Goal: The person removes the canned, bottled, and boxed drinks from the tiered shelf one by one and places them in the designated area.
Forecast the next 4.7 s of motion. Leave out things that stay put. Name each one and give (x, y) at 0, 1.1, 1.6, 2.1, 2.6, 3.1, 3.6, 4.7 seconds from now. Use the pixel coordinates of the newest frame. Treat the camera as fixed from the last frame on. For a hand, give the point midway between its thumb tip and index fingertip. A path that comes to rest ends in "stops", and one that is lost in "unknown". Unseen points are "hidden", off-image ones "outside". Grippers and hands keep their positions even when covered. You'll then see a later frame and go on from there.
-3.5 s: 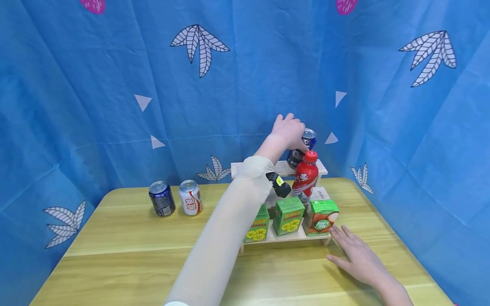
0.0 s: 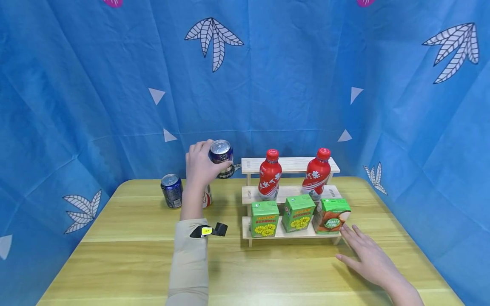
dark Pepsi can: (223, 159) (226, 179) (228, 184) (231, 191) (230, 193) (231, 197) stops
left hand: (225, 152) (228, 171) (230, 176) (232, 182) (233, 183) (231, 184) (227, 183) (237, 179)

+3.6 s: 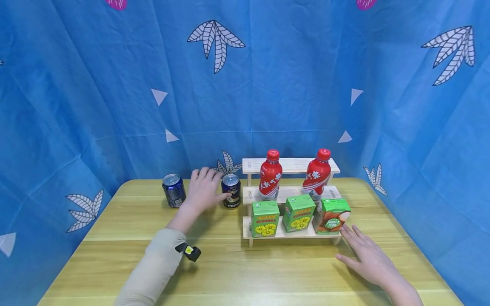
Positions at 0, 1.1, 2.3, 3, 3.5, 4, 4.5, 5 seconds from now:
red drink bottle: (270, 175) (270, 175) (270, 175) (270, 175) (270, 175) (266, 174) (254, 172) (239, 171)
left hand: (228, 183) (238, 179) (264, 173) (272, 171) (273, 172) (268, 170) (257, 167) (241, 167)

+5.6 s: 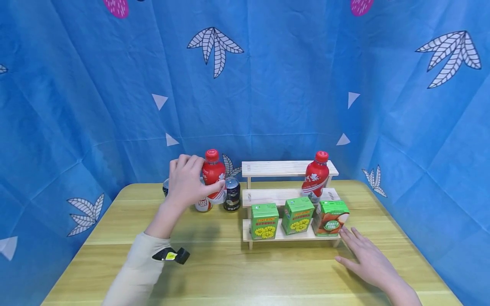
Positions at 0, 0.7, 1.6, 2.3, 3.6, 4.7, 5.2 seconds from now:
red drink bottle: (214, 177) (187, 184) (177, 195) (177, 204) (181, 208) stops
left hand: (216, 173) (189, 181) (179, 194) (178, 201) (184, 204) (177, 200) (186, 196)

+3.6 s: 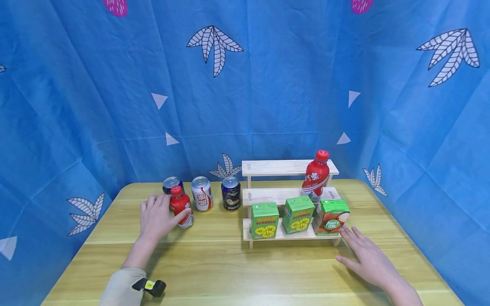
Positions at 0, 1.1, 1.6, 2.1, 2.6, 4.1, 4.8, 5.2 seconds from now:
left hand: (184, 203) (177, 199) (186, 196) (206, 193) (229, 187) (294, 174) (310, 167) (317, 170)

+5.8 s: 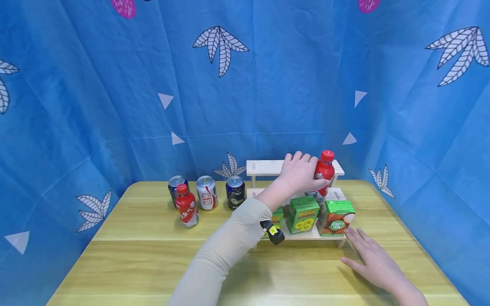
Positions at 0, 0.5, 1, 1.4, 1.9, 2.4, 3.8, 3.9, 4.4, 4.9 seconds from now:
red drink bottle: (322, 175) (322, 175) (320, 173) (310, 170) (297, 167) (285, 166) (255, 172) (253, 173) (242, 179) (232, 184)
left hand: (322, 173) (323, 172) (320, 172) (311, 167) (298, 163) (287, 161) (256, 165) (254, 166) (243, 172) (232, 178)

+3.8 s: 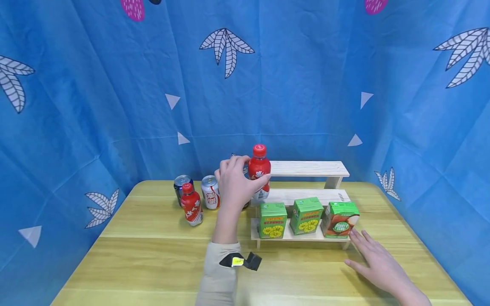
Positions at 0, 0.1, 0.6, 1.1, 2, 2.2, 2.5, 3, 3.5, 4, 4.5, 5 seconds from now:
red drink bottle: (260, 173) (257, 173) (246, 180) (235, 185) (222, 201) (222, 203) (224, 205) (224, 207) (222, 207) (222, 214) stops
left hand: (260, 165) (258, 166) (248, 172) (236, 178) (224, 193) (224, 194) (225, 197) (225, 200) (225, 200) (223, 193) (227, 180) (238, 178)

